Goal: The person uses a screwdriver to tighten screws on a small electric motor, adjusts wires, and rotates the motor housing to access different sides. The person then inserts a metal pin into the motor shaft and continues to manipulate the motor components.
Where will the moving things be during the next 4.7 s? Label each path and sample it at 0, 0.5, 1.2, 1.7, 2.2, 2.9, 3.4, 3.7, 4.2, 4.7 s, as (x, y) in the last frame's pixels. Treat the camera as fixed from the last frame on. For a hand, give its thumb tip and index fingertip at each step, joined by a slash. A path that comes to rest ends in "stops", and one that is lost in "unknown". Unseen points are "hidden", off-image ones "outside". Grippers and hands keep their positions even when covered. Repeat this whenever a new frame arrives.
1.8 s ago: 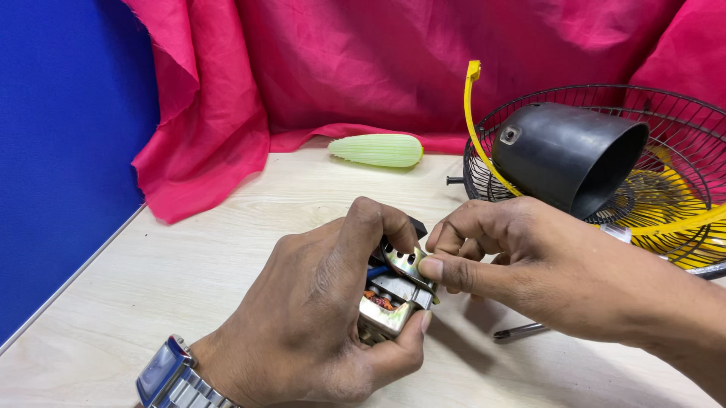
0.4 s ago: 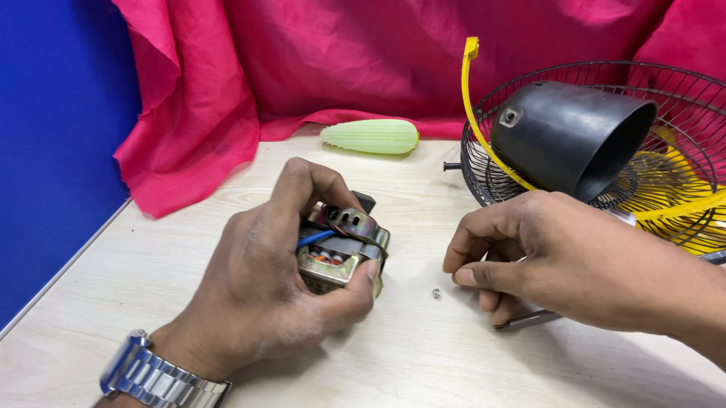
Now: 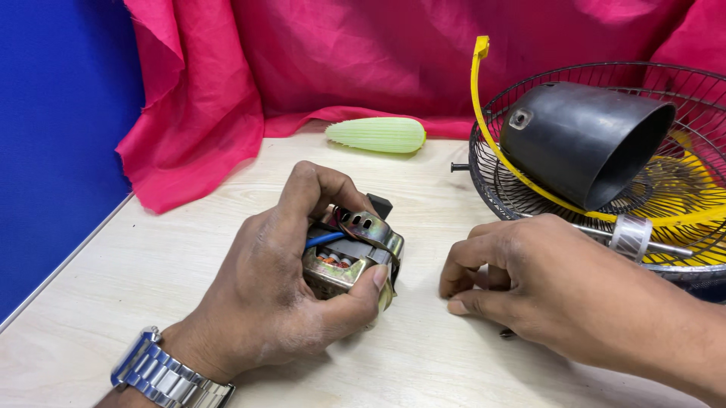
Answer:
small metal electric motor with wires: (349, 256) (358, 267) (359, 271) (359, 270) (359, 271) (363, 272) stops
left hand: (380, 283)/(355, 208) (387, 297)/(365, 209) (395, 305)/(368, 215) (393, 300)/(369, 217) (393, 301)/(364, 210) (397, 300)/(372, 218) (398, 311)/(376, 224) (399, 308)/(376, 224) (399, 314)/(380, 228) (399, 313)/(374, 224)
right hand: (451, 310)/(452, 301) (441, 292)/(448, 285) (440, 263)/(440, 255) (428, 262)/(433, 259) (418, 257)/(419, 258) (425, 264)/(436, 258) (435, 272)/(430, 255) (441, 277)/(432, 263) (444, 274)/(426, 251) (446, 279)/(442, 256)

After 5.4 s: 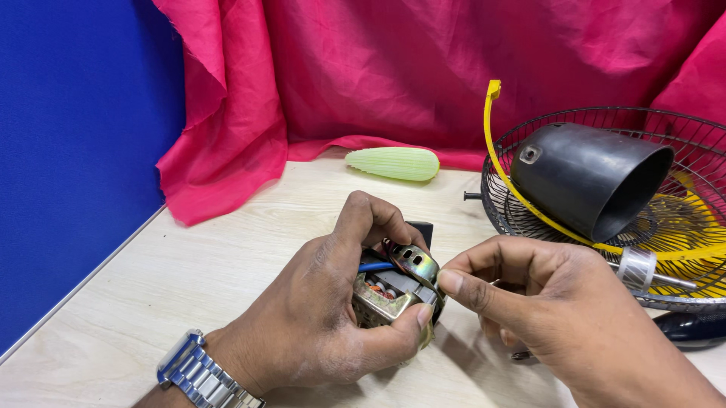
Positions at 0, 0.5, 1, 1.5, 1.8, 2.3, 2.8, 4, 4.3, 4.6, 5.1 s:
small metal electric motor with wires: (392, 287) (396, 291) (407, 305) (414, 310) (406, 311) (395, 293) (396, 285) (399, 286) (393, 277) (384, 273) (374, 294)
small silver nut: hidden (439, 285) hidden hidden hidden hidden (437, 270) hidden hidden hidden hidden
left hand: (422, 327)/(401, 240) (426, 327)/(403, 242) (436, 348)/(417, 251) (440, 350)/(426, 261) (440, 347)/(421, 239) (424, 323)/(393, 243) (431, 304)/(399, 236) (463, 330)/(422, 260) (453, 295)/(401, 236) (441, 280)/(381, 223) (402, 299)/(354, 226)
right hand: (455, 285)/(461, 282) (454, 291)/(457, 285) (450, 294)/(470, 299) (459, 296)/(481, 300) (455, 294)/(468, 300) (442, 279)/(452, 277) (456, 275)/(447, 272) (661, 352)/(644, 330) (682, 375)/(665, 342) (662, 371)/(653, 321) (667, 367)/(664, 312)

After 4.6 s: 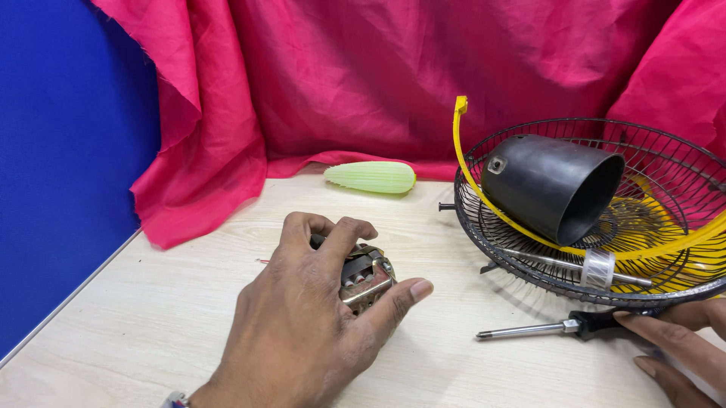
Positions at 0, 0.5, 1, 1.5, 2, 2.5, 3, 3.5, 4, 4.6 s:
small metal electric motor with wires: (362, 286) (353, 307) (361, 294) (365, 289) (364, 292) (365, 292) stops
black-handled screwdriver: (590, 324) (590, 324) (613, 338) (622, 320) (536, 306) (526, 307) (528, 304) stops
left hand: (417, 290)/(359, 235) (379, 311)/(332, 239) (446, 315)/(337, 211) (403, 298)/(352, 241) (397, 294)/(355, 257) stops
right hand: (639, 363)/(628, 315) (643, 359)/(637, 306) (653, 365)/(642, 315) (652, 365)/(631, 331) (589, 338)/(569, 297) (574, 345)/(556, 291) (578, 343)/(559, 292) stops

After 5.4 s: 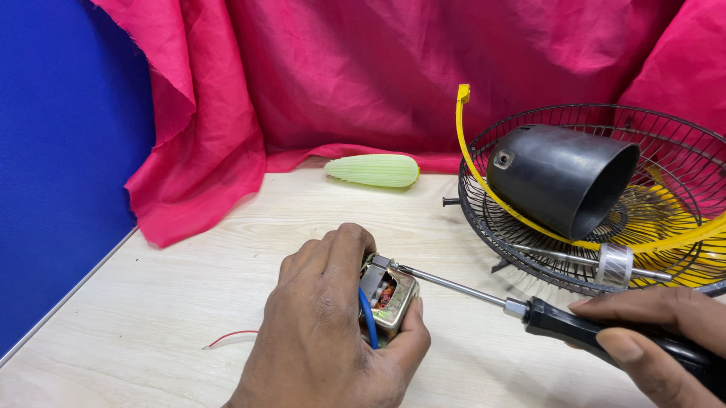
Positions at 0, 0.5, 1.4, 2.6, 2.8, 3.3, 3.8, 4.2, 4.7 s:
small metal electric motor with wires: (379, 300) (367, 308) (358, 328) (367, 330) stops
black-handled screwdriver: (544, 318) (539, 318) (538, 324) (554, 328) (551, 322) (565, 319) (558, 317) stops
left hand: (410, 307)/(369, 255) (410, 281)/(368, 265) (344, 260)/(349, 270) (364, 259)/(370, 287) (364, 260)/(369, 283) (367, 259)/(370, 280) (366, 254)/(369, 288) (366, 254)/(366, 277) (366, 254)/(369, 277)
right hand: (603, 334)/(599, 302) (597, 357)/(612, 310) (602, 352)/(608, 312) (635, 327)/(626, 312) (621, 343)/(630, 304) (670, 314)/(655, 330) (602, 358)/(635, 308) (617, 338)/(617, 301) (628, 365)/(626, 318)

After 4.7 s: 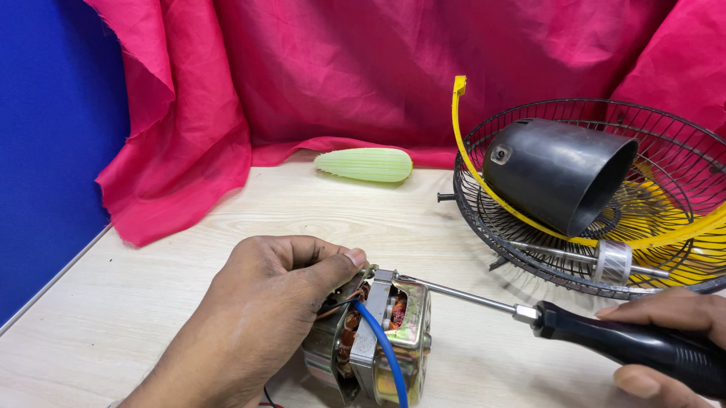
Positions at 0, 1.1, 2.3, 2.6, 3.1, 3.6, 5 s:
black-handled screwdriver: (552, 321) (547, 320) (558, 335) (557, 335) (553, 330) (546, 329) (543, 335)
left hand: (361, 254)/(363, 279) (356, 262)/(364, 284) (358, 269)/(362, 285) (359, 266)/(360, 284) (362, 264)/(362, 286) (358, 241)/(345, 272) (313, 227)/(328, 206)
right hand: (620, 363)/(617, 316) (593, 366)/(611, 315) (644, 326)/(623, 337) (637, 360)/(633, 339) (614, 367)/(622, 322) (611, 363)/(610, 318) (603, 368)/(604, 323)

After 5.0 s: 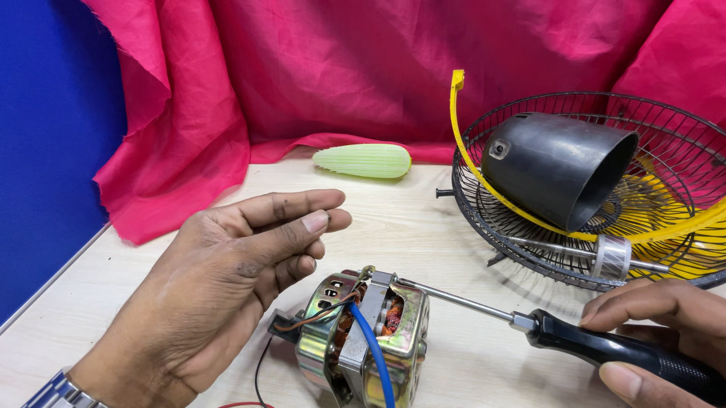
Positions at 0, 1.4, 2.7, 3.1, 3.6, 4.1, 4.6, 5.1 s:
small silver nut: hidden hidden (343, 259) (348, 259) (362, 265) (353, 269) (352, 272) hidden
black-handled screwdriver: (547, 331) (542, 335) (542, 332) (542, 332) (547, 332) (541, 334) (544, 339) (541, 359)
left hand: (312, 222)/(327, 201) (308, 230)/(318, 223) (330, 260)/(343, 255) (337, 257)/(348, 250) (348, 265)/(357, 257) (343, 265)/(355, 246) (343, 265)/(362, 244) (339, 274)/(359, 250)
right hand: (608, 364)/(609, 319) (603, 368)/(602, 326) (605, 369)/(602, 324) (605, 369)/(601, 323) (610, 365)/(608, 320) (605, 369)/(600, 326) (603, 373)/(600, 331) (608, 391)/(596, 344)

